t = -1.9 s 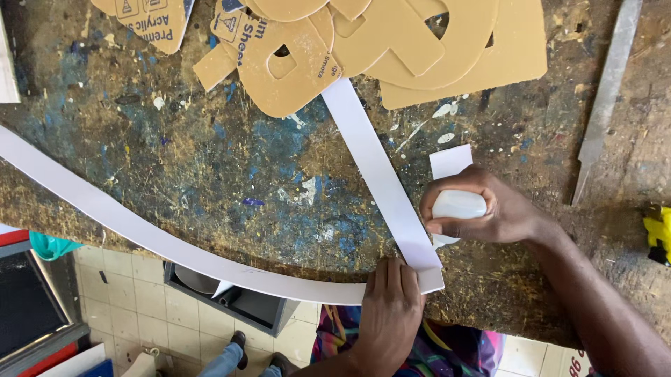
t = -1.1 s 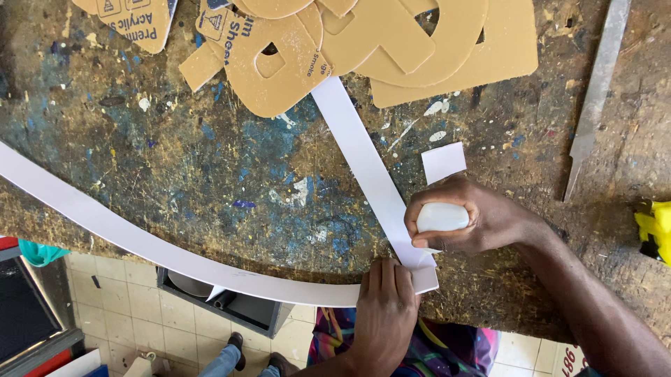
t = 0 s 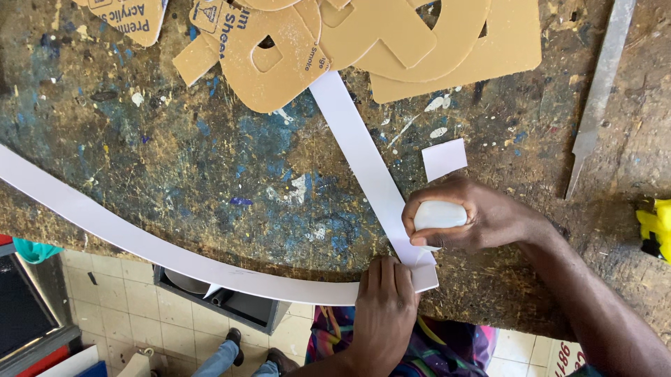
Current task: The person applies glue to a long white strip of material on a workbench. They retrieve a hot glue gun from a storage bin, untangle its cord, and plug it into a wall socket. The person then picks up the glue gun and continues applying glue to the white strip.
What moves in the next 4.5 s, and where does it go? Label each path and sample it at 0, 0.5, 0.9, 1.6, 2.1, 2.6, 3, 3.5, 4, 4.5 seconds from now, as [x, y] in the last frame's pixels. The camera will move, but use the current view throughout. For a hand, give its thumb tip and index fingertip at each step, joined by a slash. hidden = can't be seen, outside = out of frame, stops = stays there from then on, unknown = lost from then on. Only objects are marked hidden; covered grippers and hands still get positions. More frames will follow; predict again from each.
small white glue bottle: [439, 217] [441, 216] [444, 214] [454, 207] [453, 207] [443, 211] [435, 214] [433, 217] [434, 214] [526, 121]
long curved white strip: [186, 263] [186, 262] [187, 262] [188, 263] [188, 265] [188, 262] [186, 264] [187, 262] [185, 265] [147, 269]
left hand: [408, 285]/[405, 284] [407, 286]/[405, 284] [407, 287]/[405, 284] [406, 284]/[405, 287] [407, 284]/[404, 282] [405, 287]/[405, 287] [409, 282]/[404, 283] [411, 280]/[405, 283] [404, 284]/[402, 282] [400, 277]/[399, 271]
right hand: [413, 249]/[410, 239] [414, 247]/[412, 238] [415, 245]/[416, 237] [425, 240]/[422, 229] [424, 241]/[420, 228] [411, 242]/[413, 233] [404, 244]/[406, 235] [404, 246]/[403, 240] [408, 244]/[406, 234] [524, 122]/[529, 94]

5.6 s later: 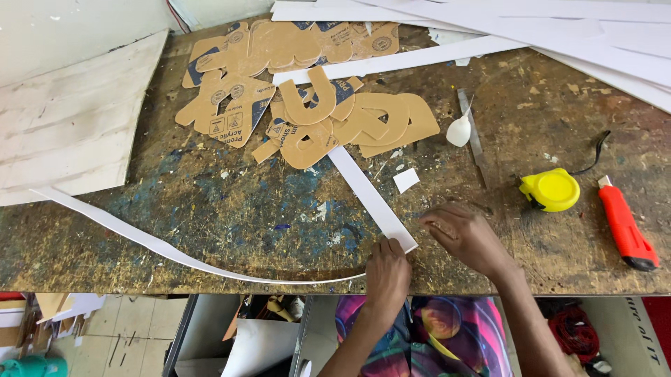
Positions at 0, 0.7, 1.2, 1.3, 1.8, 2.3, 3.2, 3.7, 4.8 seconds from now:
small white glue bottle: [459, 131] [459, 131] [459, 131] [459, 131] [459, 131] [459, 131] [459, 131] [459, 131] [413, 169]
long curved white strip: [194, 264] [195, 260] [201, 261] [201, 261] [204, 262] [202, 262] [200, 263] [198, 268] [213, 251]
right hand: [426, 235]/[420, 226] [418, 249]/[425, 254] [418, 252]/[421, 251] [419, 251]/[420, 250] [418, 253]/[421, 252] [416, 251]/[417, 251] [420, 251]/[417, 251] [437, 150]/[454, 142] [408, 171]/[404, 169]

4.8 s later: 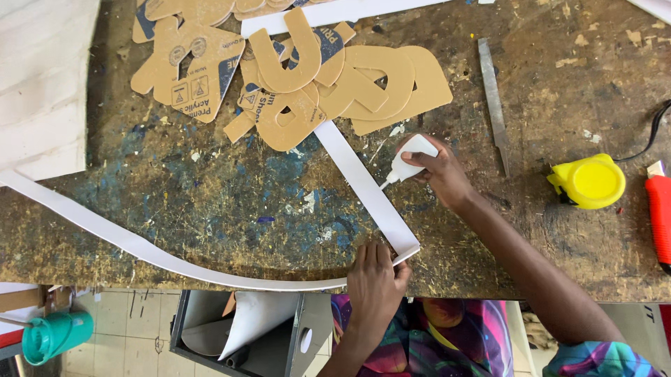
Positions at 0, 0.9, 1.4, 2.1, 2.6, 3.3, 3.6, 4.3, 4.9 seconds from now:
small white glue bottle: [412, 158] [427, 213] [427, 213] [432, 206] [450, 136] [455, 127] stops
long curved white strip: [183, 268] [227, 268] [224, 268] [219, 267] [188, 273] [177, 298] [169, 309] [396, 299] hidden
left hand: [397, 265]/[386, 265] [405, 266]/[388, 268] [402, 271]/[388, 271] [397, 273]/[385, 269] [398, 272]/[386, 265] [393, 266]/[386, 263] [402, 275]/[389, 259] [620, 362]/[598, 358] [652, 374]/[666, 360]
right hand: [405, 162]/[401, 157] [411, 222]/[408, 217] [409, 221]/[408, 216] [415, 214]/[413, 211] [449, 144]/[470, 123] [440, 155]/[471, 114] [447, 149]/[475, 119] [604, 347]/[592, 332] outside

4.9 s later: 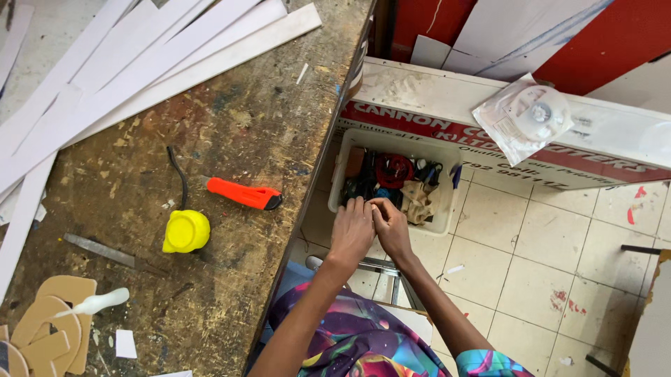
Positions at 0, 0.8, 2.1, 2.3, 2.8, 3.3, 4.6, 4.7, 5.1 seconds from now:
black corded tool (glue gun): hidden hidden hidden hidden [438, 176] [438, 176] [432, 182] [438, 178] [424, 192]
crumpled tan cloth: [417, 201] [417, 201] [417, 201] [417, 201] [417, 201] [414, 202] [414, 203] [416, 204] [427, 220]
left hand: [375, 225]/[368, 211] [381, 155]/[382, 139] [385, 208]/[380, 196] [391, 190]/[385, 184] [416, 207]/[416, 196] [426, 198]/[425, 180] [411, 194]/[417, 191] [414, 188]/[416, 185] [434, 163]/[426, 180]
right hand: [374, 209]/[366, 207] [408, 220]/[416, 210] [391, 288]/[397, 309] [408, 284]/[399, 292] [424, 209]/[426, 211] [421, 174]/[430, 167] [423, 191]/[425, 190] [433, 182]/[428, 183] [418, 208]/[412, 209]

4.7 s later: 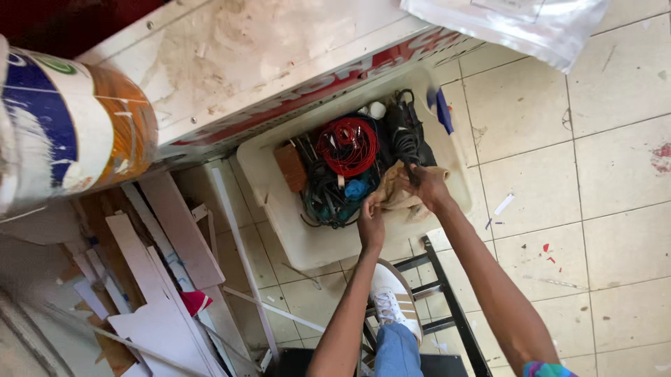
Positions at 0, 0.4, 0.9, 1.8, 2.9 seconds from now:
black corded tool (glue gun): [406, 141] [396, 218] outside outside hidden
crumpled tan cloth: [398, 188] [427, 205] [427, 205] [427, 205] hidden
left hand: [378, 198]/[379, 185] [380, 173]/[388, 189] outside unknown
right hand: [403, 161]/[396, 160] [403, 264]/[395, 257] outside unknown

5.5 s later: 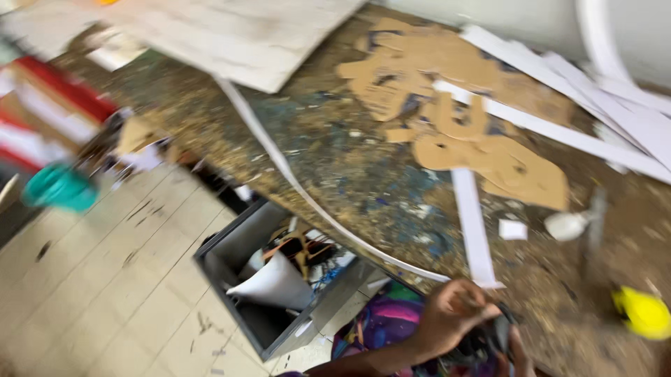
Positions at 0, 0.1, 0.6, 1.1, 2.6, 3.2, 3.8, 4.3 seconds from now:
black corded tool (glue gun): [488, 340] [477, 352] [452, 337] [459, 348] [469, 329] [493, 359] [448, 338] [438, 283]
left hand: [498, 315]/[482, 310] [493, 316]/[477, 311] [458, 284]/[444, 278] [474, 291]/[475, 279] [483, 336]/[492, 309] outside/[508, 362] [468, 320]/[473, 329] [410, 242]/[437, 250]
right hand: [502, 355]/[512, 336] [499, 359]/[512, 343] [504, 359]/[505, 320] [465, 334]/[451, 325] [531, 351]/[521, 367] [515, 334]/[527, 320] [509, 341]/[503, 359] [515, 351]/[525, 375]

